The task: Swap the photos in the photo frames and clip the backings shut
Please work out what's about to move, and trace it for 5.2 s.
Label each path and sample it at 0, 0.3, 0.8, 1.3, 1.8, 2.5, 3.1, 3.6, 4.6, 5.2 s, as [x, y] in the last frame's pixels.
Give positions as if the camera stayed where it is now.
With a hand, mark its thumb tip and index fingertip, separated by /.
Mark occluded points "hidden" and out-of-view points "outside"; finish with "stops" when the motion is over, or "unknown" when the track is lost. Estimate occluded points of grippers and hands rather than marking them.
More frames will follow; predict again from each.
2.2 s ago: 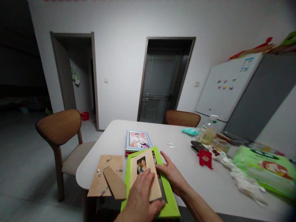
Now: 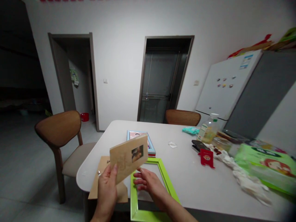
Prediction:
brown backing board of the green frame: [105, 175] [105, 175] [105, 175] [105, 175] [105, 175] [109, 175] [133, 179] [151, 185] [148, 183] [148, 183]
photo of a girl in a pale dress on blue, with cream back: [129, 158] [149, 168] [153, 182] [153, 183] [152, 185] [151, 184] [151, 184] hidden hidden hidden
left hand: [119, 165]/[121, 160] [133, 177]/[132, 168] [140, 209]/[138, 187] [143, 212]/[139, 190] [142, 203]/[142, 188] [100, 196]/[106, 180] [128, 203]/[130, 184] [144, 209]/[147, 194] outside/[144, 203] outside/[143, 194]
right hand: [141, 169]/[137, 170] [159, 162]/[156, 158] [159, 171]/[153, 162] [157, 169]/[153, 166] [158, 173]/[158, 165] [112, 192]/[113, 180] [147, 194]/[139, 179] [164, 200]/[155, 186] [162, 181]/[159, 180] [154, 178]/[151, 176]

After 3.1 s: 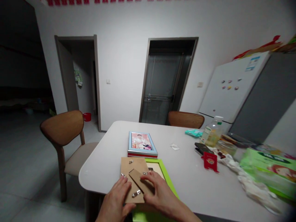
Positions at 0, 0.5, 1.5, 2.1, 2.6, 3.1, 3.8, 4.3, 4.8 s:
brown backing board of the green frame: [135, 179] [153, 186] [150, 184] stops
left hand: [129, 203]/[132, 184] [146, 210]/[148, 195] outside/[146, 204] outside/[144, 195] outside/[145, 199] outside/[144, 196] outside/[146, 199] outside/[144, 196] outside/[144, 197]
right hand: [149, 194]/[140, 179] [166, 201]/[156, 187] [163, 182]/[161, 182] [155, 179]/[153, 177] [144, 165]/[145, 169] [145, 161]/[146, 161] [141, 184]/[139, 190] [150, 193]/[147, 198] [157, 217]/[152, 214]

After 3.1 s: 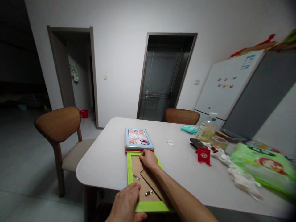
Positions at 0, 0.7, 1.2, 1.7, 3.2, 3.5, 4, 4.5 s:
green photo frame: [147, 179] [147, 179] [147, 179] [147, 179] [123, 171] [137, 175] [187, 172] [183, 165]
photo of a girl in a pale dress on blue, with cream back: hidden hidden hidden hidden [126, 170] [137, 173] [186, 171] [182, 164]
left hand: [141, 219]/[141, 189] [141, 216]/[142, 191] [138, 217]/[140, 190] [139, 217]/[140, 190] [121, 175]/[117, 162] [126, 183]/[125, 170] [174, 195]/[172, 174] [164, 177]/[163, 166]
right hand: [142, 156]/[142, 157] [137, 178]/[136, 183] [146, 186]/[143, 190] [152, 207]/[147, 205] [139, 180]/[135, 169] [151, 178]/[152, 165] [199, 171]/[195, 164] unknown

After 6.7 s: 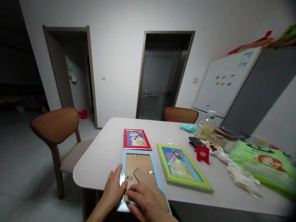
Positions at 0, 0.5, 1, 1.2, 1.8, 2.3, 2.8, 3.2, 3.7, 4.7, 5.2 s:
brown backing board of the blue frame: [141, 176] [142, 181] [142, 181] [142, 181] [142, 181] [142, 180] [142, 180] [142, 181] [139, 168] [106, 170] [101, 170]
pink portrait photo with cream back: hidden hidden hidden hidden hidden hidden hidden hidden [139, 198] [144, 181] [143, 176]
left hand: [123, 181]/[121, 165] [124, 182]/[123, 167] [125, 184]/[125, 170] [125, 185]/[125, 170] [125, 184]/[126, 170] [126, 183]/[126, 169] [125, 183]/[125, 170] [128, 179]/[125, 169] [129, 166]/[128, 165] [99, 170]/[98, 160] [144, 204]/[140, 176]
right hand: [132, 203]/[125, 192] [152, 170]/[148, 174] [142, 166]/[140, 167] [139, 162]/[137, 164] [130, 180]/[130, 175] [147, 194]/[137, 186] [144, 196]/[140, 183] [149, 186]/[142, 173] [146, 165]/[141, 156] [157, 171]/[154, 161] [157, 164]/[158, 153]

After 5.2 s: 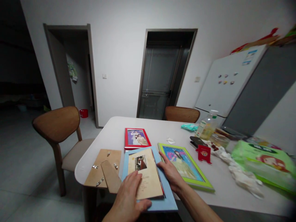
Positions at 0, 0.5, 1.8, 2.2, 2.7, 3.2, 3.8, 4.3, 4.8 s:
pink portrait photo with cream back: [145, 175] [125, 164] [119, 155] [138, 163] [151, 179] [143, 180] [141, 179] [141, 180] [140, 176]
left hand: [145, 202]/[141, 175] [121, 176]/[119, 160] [111, 166]/[115, 160] [132, 176]/[135, 173] [133, 197]/[133, 178] [133, 198]/[135, 183] [133, 196]/[135, 179] [131, 194]/[135, 178] [121, 189]/[124, 172]
right hand: [158, 164]/[159, 153] [159, 165]/[157, 154] [143, 168]/[140, 164] [153, 155]/[151, 153] [159, 162]/[156, 155] [148, 163]/[146, 161] [142, 170]/[140, 161] [139, 177]/[136, 166] [137, 177]/[134, 166]

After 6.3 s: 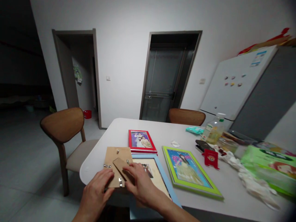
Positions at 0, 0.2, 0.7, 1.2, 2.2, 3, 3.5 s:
brown backing board of the blue frame: [118, 166] [141, 175] [146, 180] stops
left hand: [110, 186]/[115, 175] [134, 197]/[139, 186] [148, 221]/[147, 195] [141, 220]/[144, 206] [141, 220]/[144, 206] [141, 221]/[143, 205] [141, 221]/[144, 195]
right hand: [128, 184]/[123, 171] [155, 190]/[147, 179] [160, 198]/[152, 186] [155, 181]/[148, 176] [156, 171]/[156, 176] [139, 162]/[138, 163] [138, 158]/[140, 159]

